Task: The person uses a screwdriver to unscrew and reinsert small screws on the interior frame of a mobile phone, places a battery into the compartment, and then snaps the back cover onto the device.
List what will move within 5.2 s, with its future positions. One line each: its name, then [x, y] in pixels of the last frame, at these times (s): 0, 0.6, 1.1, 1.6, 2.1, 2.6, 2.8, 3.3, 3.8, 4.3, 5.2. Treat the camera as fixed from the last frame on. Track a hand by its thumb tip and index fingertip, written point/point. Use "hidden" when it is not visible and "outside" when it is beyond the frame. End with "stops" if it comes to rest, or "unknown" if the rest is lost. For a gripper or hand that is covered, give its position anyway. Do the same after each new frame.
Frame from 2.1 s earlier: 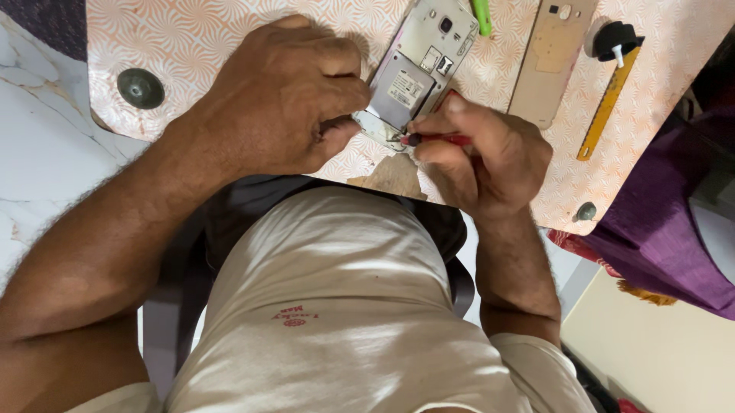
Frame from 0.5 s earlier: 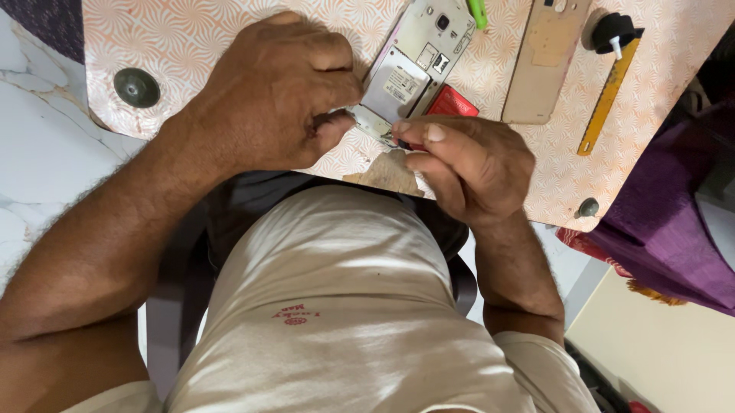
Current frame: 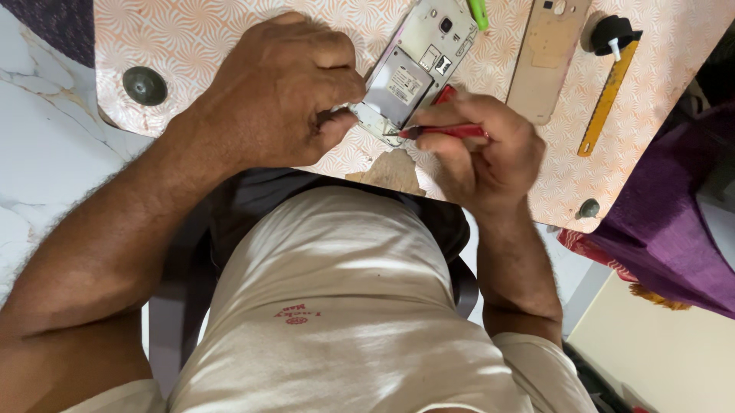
gold Samsung smartphone: [413, 68] [423, 84] [429, 70] [424, 74] [405, 73] [425, 80] [417, 75] [404, 71] [399, 69] [383, 54] [378, 50]
red phone battery: [446, 99] [446, 99] [446, 99] [446, 99] [470, 135] [523, 155] [509, 142] [448, 121] [431, 121] [404, 114] [476, 84]
red precision screwdriver: [434, 132] [511, 62] [509, 67] [507, 54] stops
left hand: [349, 127]/[353, 103] [392, 133]/[383, 61] [437, 94]/[409, 19] [436, 93]/[407, 30] [427, 96]/[431, 68] [432, 34]/[461, 45] outside/[461, 39] outside/[446, 45] outside/[440, 35] outside/[425, 1] outside/[432, 1]
right hand: [424, 141]/[463, 105] [529, 92]/[544, 100] [511, 89]/[527, 86] [484, 107]/[509, 97] [469, 153]/[496, 130] [574, 160]/[576, 120] [552, 143]/[547, 101] [453, 127]/[471, 108] [447, 138]/[481, 73] [412, 139]/[422, 91] [509, 112]/[508, 82]

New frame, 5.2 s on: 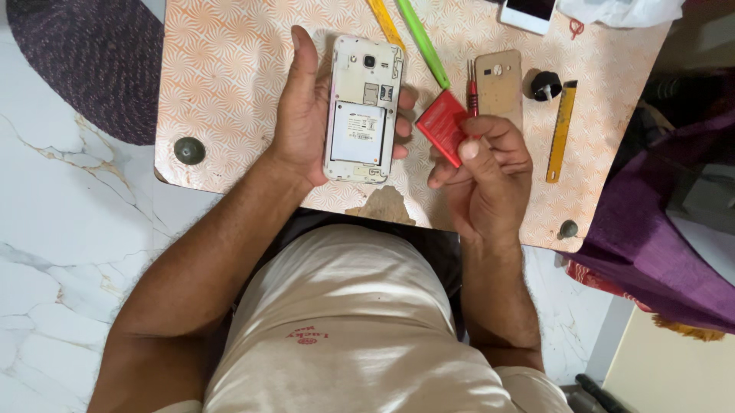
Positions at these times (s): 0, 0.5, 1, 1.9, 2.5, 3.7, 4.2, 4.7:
red phone battery: [447, 127] [367, 134] [355, 132] [365, 132] [356, 138] hidden hidden hidden
gold phone back cover: [500, 101] [500, 101] [500, 101] [497, 96] [532, 100] [358, 107] stops
left hand: [290, 39]/[400, 72] [308, 49]/[391, 65] [340, 86]/[387, 70] [365, 93]/[398, 67] [305, 52]/[391, 64] [371, 99]/[383, 66] [372, 105]/[384, 68] [371, 101]/[390, 69]
right hand: [471, 144]/[468, 122] [373, 168]/[377, 141] [365, 166]/[358, 141] [489, 128]/[550, 91] [527, 124]/[535, 111] [350, 144]/[379, 96] [384, 135]/[376, 123] [391, 140]/[371, 133]

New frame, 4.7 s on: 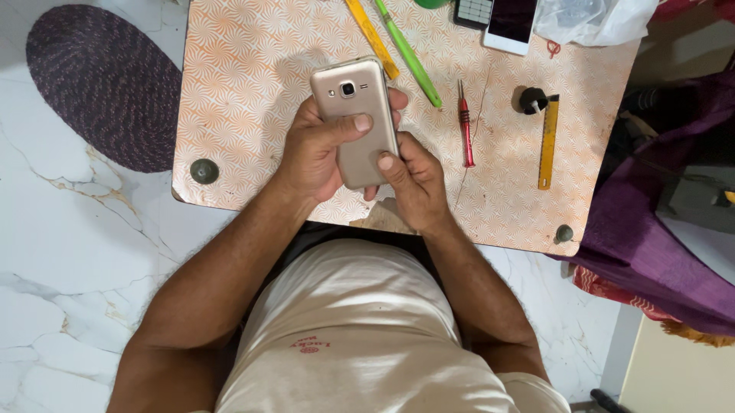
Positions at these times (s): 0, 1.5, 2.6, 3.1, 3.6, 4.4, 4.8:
gold Samsung smartphone: [357, 123] [355, 136] [398, 155] [407, 153] [409, 159] [403, 155] [403, 151]
gold phone back cover: [357, 124] [356, 137] [400, 151] [410, 149] [413, 155] [407, 150] [407, 146]
left hand: [366, 120]/[383, 92] [314, 92]/[373, 78] [402, 162]/[398, 146] [392, 154]/[405, 141] [406, 167]/[412, 148] [408, 160]/[402, 147] [407, 156]/[400, 145]
right hand: [386, 156]/[368, 150] [383, 157]/[369, 153] [420, 169]/[434, 156] [413, 171]/[435, 157] [403, 164]/[422, 152] [396, 163]/[414, 157] [394, 160]/[412, 156]

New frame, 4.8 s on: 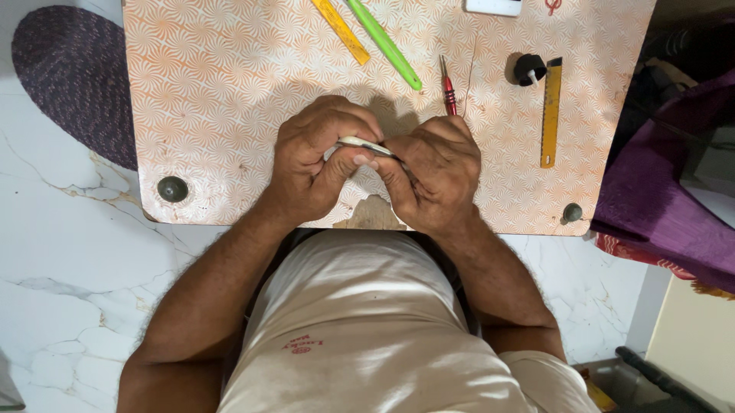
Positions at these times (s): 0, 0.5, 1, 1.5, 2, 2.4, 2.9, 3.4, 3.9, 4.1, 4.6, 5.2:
gold Samsung smartphone: [372, 148] [374, 138] [402, 118] [376, 120] [382, 104] [409, 116] [388, 146] [371, 142] [371, 122] [372, 123] [505, 82] [493, 82]
gold phone back cover: [372, 145] [374, 137] [400, 117] [374, 119] [380, 102] hidden hidden hidden hidden hidden hidden hidden
left hand: [374, 155]/[369, 141] [365, 139]/[366, 126] [368, 120]/[371, 97] [374, 139]/[375, 116] [395, 157]/[386, 129] [403, 139]/[377, 123] [363, 115]/[360, 124] [328, 96]/[339, 116] [312, 88]/[329, 110] [327, 88]/[331, 106] [346, 94]/[335, 96] [349, 95]/[337, 95]
right hand: [365, 159]/[386, 151] [378, 154]/[390, 137] [446, 140]/[433, 136] [428, 134]/[407, 131] [395, 166]/[424, 98] [420, 149]/[408, 130] [394, 137]/[395, 145] [376, 166]/[369, 109] [388, 139]/[380, 91] [391, 137]/[385, 87] [511, 87]/[525, 62] [506, 86]/[523, 67]

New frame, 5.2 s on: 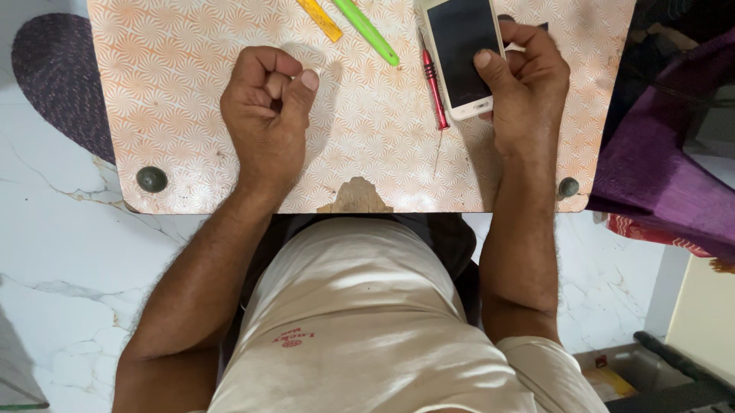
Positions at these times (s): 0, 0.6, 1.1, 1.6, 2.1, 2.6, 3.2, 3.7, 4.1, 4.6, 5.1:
gold Samsung smartphone: [464, 47] [477, 37] [470, 43] [462, 45] stops
left hand: [309, 74]/[296, 75] [307, 73]/[294, 72] [305, 69]/[293, 74] [302, 68]/[290, 73] [301, 66]/[287, 72] [299, 66]/[286, 74] [298, 64]/[285, 72] [296, 59]/[282, 69] [287, 56]/[275, 67] [327, 128]/[324, 125] outside
right hand: [480, 51]/[497, 29] [486, 42]/[511, 43] [482, 53]/[495, 46] [484, 53]/[496, 48] [498, 40]/[507, 49] [507, 37]/[513, 54] [509, 38]/[515, 57] [514, 37]/[520, 54] [522, 37]/[529, 50] [514, 42]/[518, 57] [496, 28]/[499, 47]

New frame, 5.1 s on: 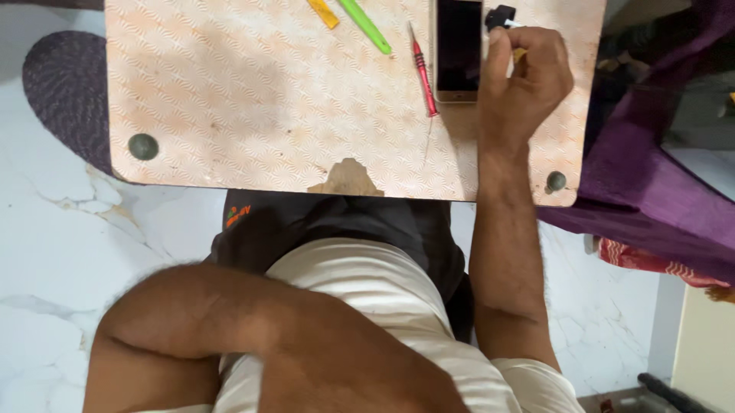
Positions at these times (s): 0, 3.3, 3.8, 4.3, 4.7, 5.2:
green toothbrush: [362, 21] [394, 33] [398, 9] stops
right hand: [504, 29]/[506, 44] [397, 9]/outside [376, 18]/[380, 17] [387, 15]/[393, 20] [393, 20]/[401, 15] [396, 16]/[404, 11]

